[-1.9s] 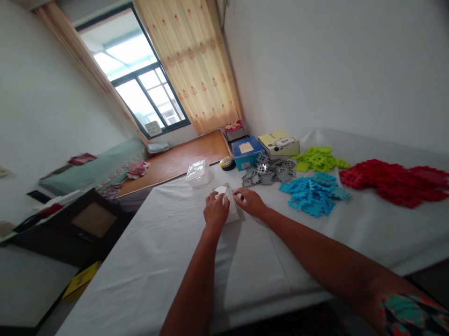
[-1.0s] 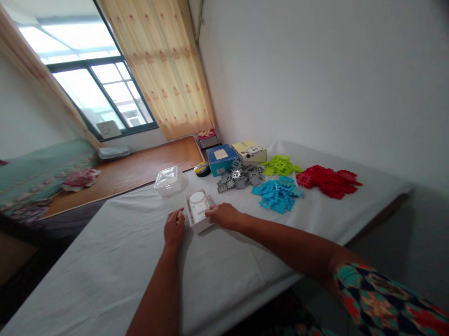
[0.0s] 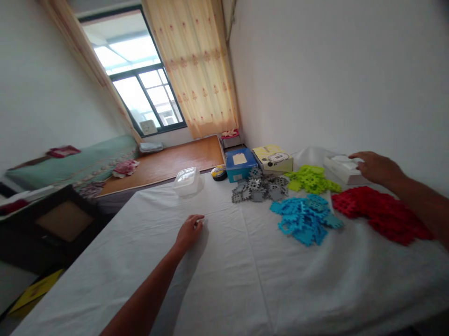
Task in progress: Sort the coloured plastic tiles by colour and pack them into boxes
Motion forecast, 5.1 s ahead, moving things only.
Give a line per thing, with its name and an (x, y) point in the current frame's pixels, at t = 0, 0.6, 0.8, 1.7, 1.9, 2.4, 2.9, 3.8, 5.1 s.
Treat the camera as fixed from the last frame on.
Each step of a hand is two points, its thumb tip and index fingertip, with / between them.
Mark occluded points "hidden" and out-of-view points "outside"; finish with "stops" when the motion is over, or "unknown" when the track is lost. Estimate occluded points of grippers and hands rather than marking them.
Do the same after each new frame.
clear plastic container: (187, 184) (186, 181) (186, 183) (216, 229) (220, 238) stops
clear plastic lid: (186, 177) (184, 174) (184, 175) (210, 215) (192, 220) (180, 242) stops
handful of red tiles: hidden hidden hidden hidden hidden hidden (389, 211) (383, 208) (223, 231)
left hand: (200, 222)/(204, 218) (194, 186)/(192, 181) (196, 180)/(195, 179) (224, 229)/(226, 217) (191, 214)/(190, 203) (162, 237)/(162, 231) (199, 222)/(202, 212) (204, 226)/(207, 219) (206, 230)/(211, 219)
right hand: (345, 163)/(342, 164) (262, 238)/(254, 243) (265, 235)/(257, 240) (247, 252)/(236, 246) (238, 265)/(226, 245) (281, 230)/(271, 214) (359, 217)/(360, 188) (363, 206)/(362, 188) (308, 201)/(307, 182)

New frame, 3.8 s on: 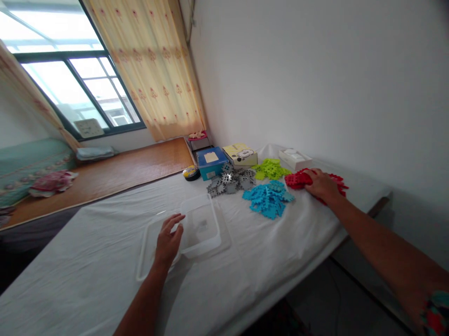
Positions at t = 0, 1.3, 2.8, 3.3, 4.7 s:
handful of red tiles: (317, 184) (202, 226) (202, 226) (202, 226) hidden
handful of red tiles: hidden hidden (311, 176) (307, 173) (202, 221)
right hand: (306, 184)/(304, 172) (271, 184)/(269, 169) (306, 181)/(298, 169) (306, 176)/(301, 168) (211, 217)/(202, 203)

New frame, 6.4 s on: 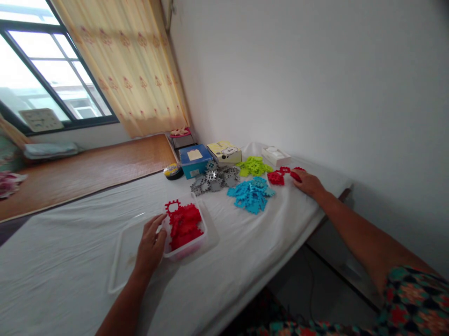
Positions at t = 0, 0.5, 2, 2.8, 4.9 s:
handful of red tiles: (297, 175) (285, 160) (184, 217) (184, 217) hidden
handful of red tiles: (276, 177) (276, 177) (275, 178) (279, 175) (185, 219)
right hand: (293, 180)/(291, 172) (278, 161)/(282, 154) (279, 186)/(276, 179) (281, 182)/(276, 174) (288, 170)/(293, 164)

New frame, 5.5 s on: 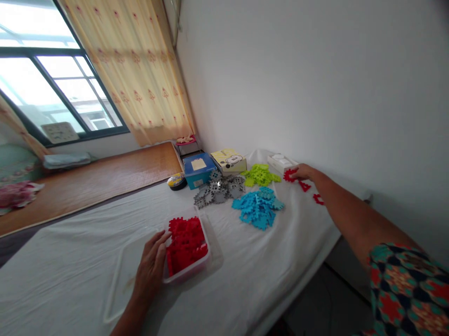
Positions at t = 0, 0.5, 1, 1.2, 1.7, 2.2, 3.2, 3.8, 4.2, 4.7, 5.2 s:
clear plastic container: (187, 249) (187, 249) (187, 249) (187, 249) (187, 249) (187, 249) (187, 249) (187, 249) (187, 249) (207, 246) (198, 242)
clear plastic lid: (128, 277) (128, 277) (128, 277) (128, 277) (128, 277) (138, 278) (136, 259) (183, 249) (184, 251) (203, 232) (194, 231)
handful of red tiles: (290, 175) (307, 182) (266, 190) (244, 194) (181, 237) (181, 241) hidden hidden hidden hidden hidden
left hand: (164, 245)/(171, 234) (165, 245)/(172, 234) (164, 248)/(175, 238) (171, 253)/(186, 248) (131, 248)/(140, 237) (131, 256)/(136, 244) (125, 248)/(133, 231) (167, 249)/(172, 238) (168, 251)/(173, 240) (180, 254)/(182, 239) (179, 252)/(170, 233)
right hand: (290, 180)/(293, 178) (307, 191)/(303, 187) unknown

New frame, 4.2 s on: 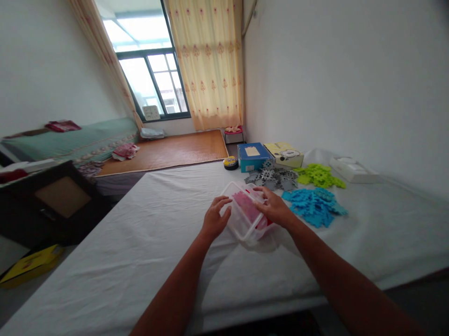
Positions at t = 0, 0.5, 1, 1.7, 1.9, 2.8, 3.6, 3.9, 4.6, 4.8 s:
clear plastic container: (255, 218) (261, 214) (255, 209) (330, 185) (394, 195) (400, 196) stops
clear plastic lid: (242, 211) (257, 204) (250, 200) (331, 175) (395, 185) (403, 189) stops
yellow cardboard box lid: (283, 153) (283, 153) (283, 153) (283, 153) (283, 153) (283, 153) (280, 151) (285, 145) (294, 136) (277, 124)
left hand: (230, 207)/(233, 201) (239, 212)/(241, 202) (240, 210)/(230, 196) (241, 208)/(235, 196) (241, 208)/(237, 199) (241, 208)/(245, 205) (237, 215)/(247, 212) (237, 217)/(247, 213) (238, 217)/(249, 214) (234, 210)/(242, 206)
right hand: (255, 201)/(254, 189) (276, 201)/(276, 200) (266, 201)/(261, 196) (361, 186)/(351, 176) (430, 191)/(414, 189) (299, 180)/(293, 173) (288, 164)/(288, 151) (292, 154)/(295, 142) (298, 150)/(303, 135) (284, 147)/(295, 129)

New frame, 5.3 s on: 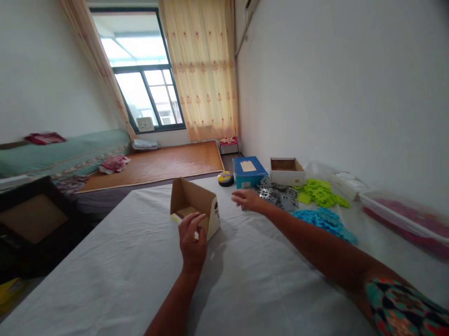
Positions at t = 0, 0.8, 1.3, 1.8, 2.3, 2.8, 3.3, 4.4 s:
yellow cardboard box lid: (195, 208) (187, 199) (176, 207) stops
white cardboard box base: (287, 172) (279, 141) (235, 235) stops
pile of blue tiles: (324, 224) (324, 224) (324, 224) (324, 224) (319, 229) (317, 236) stops
handful of lime green tiles: hidden hidden hidden hidden (325, 189) (318, 187) (313, 189) (324, 173)
left hand: (199, 225)/(205, 215) (187, 222)/(191, 204) (188, 223)/(196, 212) (201, 223)/(206, 215) stops
right hand: (232, 197)/(230, 196) (294, 167)/(293, 163) (275, 228)/(269, 216) (326, 184)/(330, 176) (311, 226)/(302, 205) (313, 199)/(312, 177) (317, 198)/(309, 181) (324, 179)/(325, 165)

